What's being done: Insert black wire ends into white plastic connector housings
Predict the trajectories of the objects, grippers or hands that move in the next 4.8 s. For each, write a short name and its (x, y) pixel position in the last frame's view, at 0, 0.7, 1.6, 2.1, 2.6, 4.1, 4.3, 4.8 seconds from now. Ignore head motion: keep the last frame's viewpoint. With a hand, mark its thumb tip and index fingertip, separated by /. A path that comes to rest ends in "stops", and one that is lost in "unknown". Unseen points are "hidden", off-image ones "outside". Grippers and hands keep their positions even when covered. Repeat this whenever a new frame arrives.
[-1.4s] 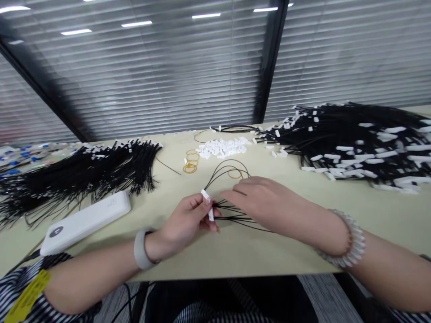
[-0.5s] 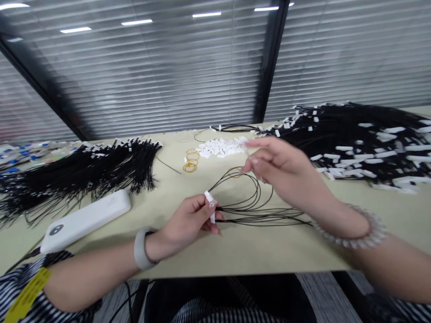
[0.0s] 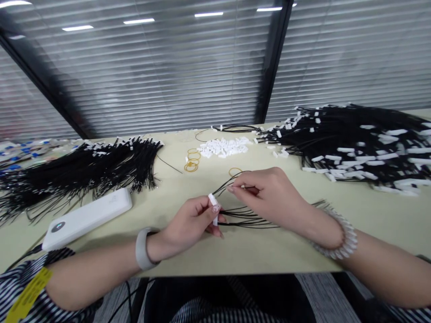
black wire harness with white connectors: (232, 210) (232, 213) (233, 219) (232, 215) (230, 202) (226, 188) (228, 198) (231, 211)
left hand: (225, 206)/(220, 215) (226, 209)/(219, 218) (224, 216)/(220, 225) (225, 212)/(221, 220) (213, 195)/(212, 203) (204, 187)/(205, 192) (213, 193)/(212, 201) (221, 207)/(219, 213)
right hand: (235, 188)/(233, 194) (236, 192)/(241, 201) (226, 199)/(229, 210) (225, 192)/(228, 201) (250, 200)/(255, 209) (273, 141)/(266, 122) (243, 175)/(239, 176) (242, 176)/(251, 187)

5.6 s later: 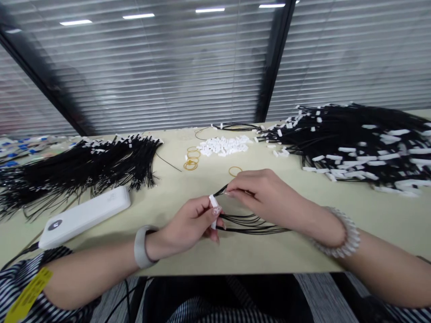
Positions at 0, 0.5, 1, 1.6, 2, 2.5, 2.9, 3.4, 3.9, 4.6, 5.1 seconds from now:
black wire harness with white connectors: (232, 215) (234, 221) (232, 223) (229, 222) (231, 223) (231, 212) (227, 216) (225, 209) (228, 216) stops
left hand: (225, 210)/(220, 219) (228, 212)/(220, 222) (228, 211)/(224, 222) (224, 213)/(221, 224) (221, 214)/(220, 228) (222, 202)/(220, 210) (219, 200)/(216, 214) (214, 193)/(213, 207) (220, 202)/(218, 214) (219, 202)/(220, 216) (218, 209)/(216, 222)
right hand: (232, 190)/(231, 198) (237, 198)/(232, 206) (229, 203)/(232, 208) (230, 205)/(227, 214) (224, 207)/(225, 213) (228, 196)/(226, 201) (225, 198)/(223, 204) (233, 192)/(234, 203) (230, 195)/(229, 205) (230, 198)/(228, 206) (228, 202)/(225, 212)

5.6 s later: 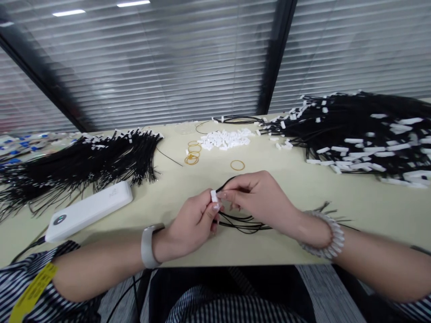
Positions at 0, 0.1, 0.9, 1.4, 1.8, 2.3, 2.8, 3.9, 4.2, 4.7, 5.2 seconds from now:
right hand: (222, 194)/(220, 200) (218, 196)/(219, 201) (218, 195)/(219, 201) (218, 193)/(221, 201) (218, 191)/(221, 198) (217, 188)/(222, 201) (216, 195)/(223, 199) (215, 196)/(220, 196) (214, 196)/(217, 192) (224, 196)/(221, 199) (226, 184)/(231, 199)

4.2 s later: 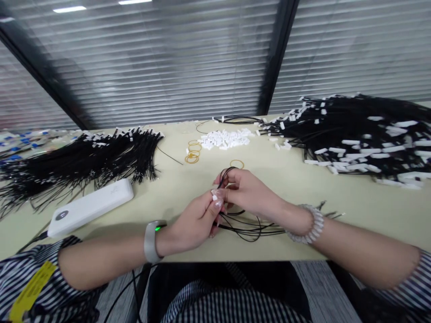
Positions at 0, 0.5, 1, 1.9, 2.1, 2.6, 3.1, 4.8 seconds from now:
black wire harness with white connectors: (234, 214) (234, 210) (232, 209) (231, 210) (231, 210) (231, 210) (231, 208) (214, 191)
left hand: (223, 198)/(221, 212) (222, 198)/(221, 210) (218, 195)/(219, 209) (220, 196)/(218, 209) (220, 196)/(218, 209) (218, 195)/(219, 208) (218, 195)/(219, 208) (193, 176)/(195, 189)
right hand: (214, 193)/(216, 190) (223, 194)/(220, 196) (226, 182)/(230, 197) (224, 191)/(219, 198) (224, 193)/(219, 199) (224, 193)/(215, 196) (227, 184)/(226, 195) (285, 134)/(286, 125)

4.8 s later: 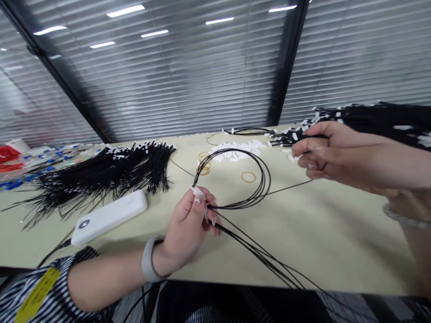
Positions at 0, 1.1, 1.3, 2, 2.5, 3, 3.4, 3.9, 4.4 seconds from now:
black wire harness with white connectors: (228, 206) (241, 226) (242, 227) (244, 230) (246, 236) (248, 245) (244, 239) (236, 230) (236, 236)
left hand: (207, 191)/(208, 204) (232, 211)/(240, 214) (234, 213)/(239, 221) (237, 223)/(237, 231) (238, 235)/(238, 244) (243, 248)/(241, 258) (243, 236)/(237, 247) (233, 234)/(228, 244) (245, 241)/(236, 245)
right hand: (300, 149)/(301, 140) (245, 200)/(244, 210) (244, 203)/(243, 214) (245, 207)/(238, 216) (242, 212)/(237, 219) (252, 229)/(247, 250) (252, 229)/(240, 237) (234, 233)/(236, 235) (236, 235)/(241, 249)

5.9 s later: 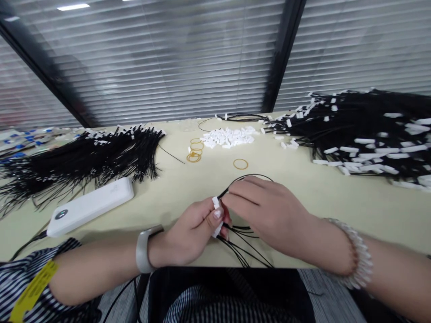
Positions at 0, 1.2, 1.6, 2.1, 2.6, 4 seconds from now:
black wire harness with white connectors: (234, 226) (239, 230) (237, 229) (238, 230) (239, 226) (228, 200)
left hand: (224, 210)/(226, 225) (224, 215)/(229, 232) (223, 212)/(230, 229) (226, 211)/(231, 233) (224, 207)/(230, 226) (208, 182)/(212, 195)
right hand: (236, 206)/(232, 211) (223, 197)/(230, 207) (221, 194)/(232, 207) (223, 197)/(233, 208) (225, 194)/(232, 203) (244, 203)/(249, 213)

